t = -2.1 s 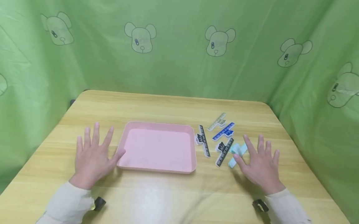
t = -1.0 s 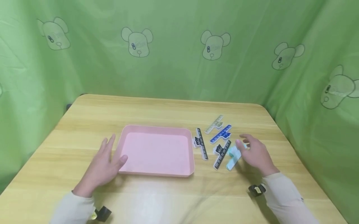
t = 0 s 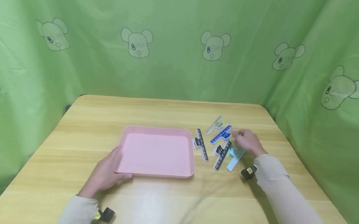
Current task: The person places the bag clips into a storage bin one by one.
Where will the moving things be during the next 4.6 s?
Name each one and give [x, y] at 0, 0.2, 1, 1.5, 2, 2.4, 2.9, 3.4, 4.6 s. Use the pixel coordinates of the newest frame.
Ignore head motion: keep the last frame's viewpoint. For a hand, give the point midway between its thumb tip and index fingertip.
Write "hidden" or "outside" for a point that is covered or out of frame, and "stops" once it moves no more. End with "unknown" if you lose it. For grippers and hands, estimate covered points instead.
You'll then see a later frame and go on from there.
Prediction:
left hand: [135, 159] [135, 160] [138, 158] [136, 157] [138, 158] [137, 168] stops

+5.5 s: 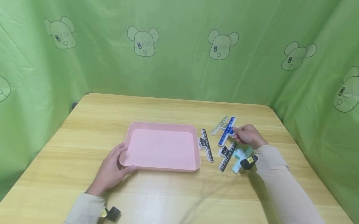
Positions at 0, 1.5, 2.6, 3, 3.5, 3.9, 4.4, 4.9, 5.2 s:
blue bag clip: [227, 131] [223, 131] [219, 131] [218, 131] [215, 131] [214, 131] [212, 130] stops
right hand: [241, 131] [237, 132] [234, 131] [232, 131] [230, 131] [229, 130] [226, 130] [224, 128] [223, 129]

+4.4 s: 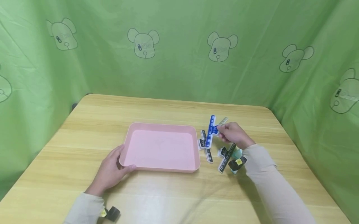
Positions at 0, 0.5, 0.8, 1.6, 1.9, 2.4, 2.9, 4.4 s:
blue bag clip: [211, 131] [209, 131] [208, 131] [206, 131] [204, 131] [202, 132] [200, 132] [195, 136]
right hand: [226, 130] [224, 129] [222, 129] [220, 129] [218, 129] [217, 130] [214, 130] [209, 133]

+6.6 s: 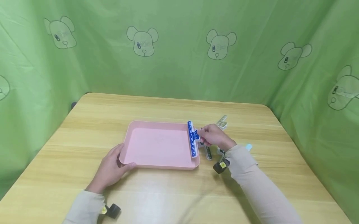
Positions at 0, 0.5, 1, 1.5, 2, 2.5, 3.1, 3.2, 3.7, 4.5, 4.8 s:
blue bag clip: [193, 138] [192, 140] [191, 142] [190, 146] [190, 146] [189, 146] [189, 146] [187, 146] [183, 147] stops
right hand: [207, 135] [207, 137] [205, 138] [204, 137] [202, 139] stops

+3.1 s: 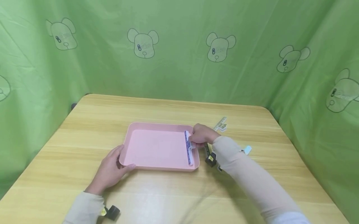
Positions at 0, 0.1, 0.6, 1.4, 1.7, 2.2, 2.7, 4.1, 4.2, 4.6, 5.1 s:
right hand: [202, 142] [201, 141] [199, 143] [202, 143] [200, 142] [204, 140] [211, 138] [226, 141] [226, 142] [230, 147] [230, 146]

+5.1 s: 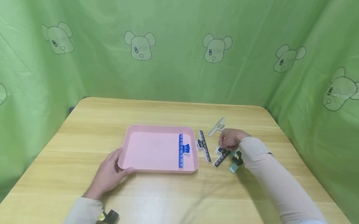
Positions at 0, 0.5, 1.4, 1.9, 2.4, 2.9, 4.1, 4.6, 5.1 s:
black bag clip: [223, 156] [222, 148] [222, 142] [221, 141] [217, 144] [215, 144] [214, 143] stops
right hand: [228, 146] [230, 142] [233, 136] [235, 136] [231, 142] [229, 143] [226, 140] [226, 138] [225, 137]

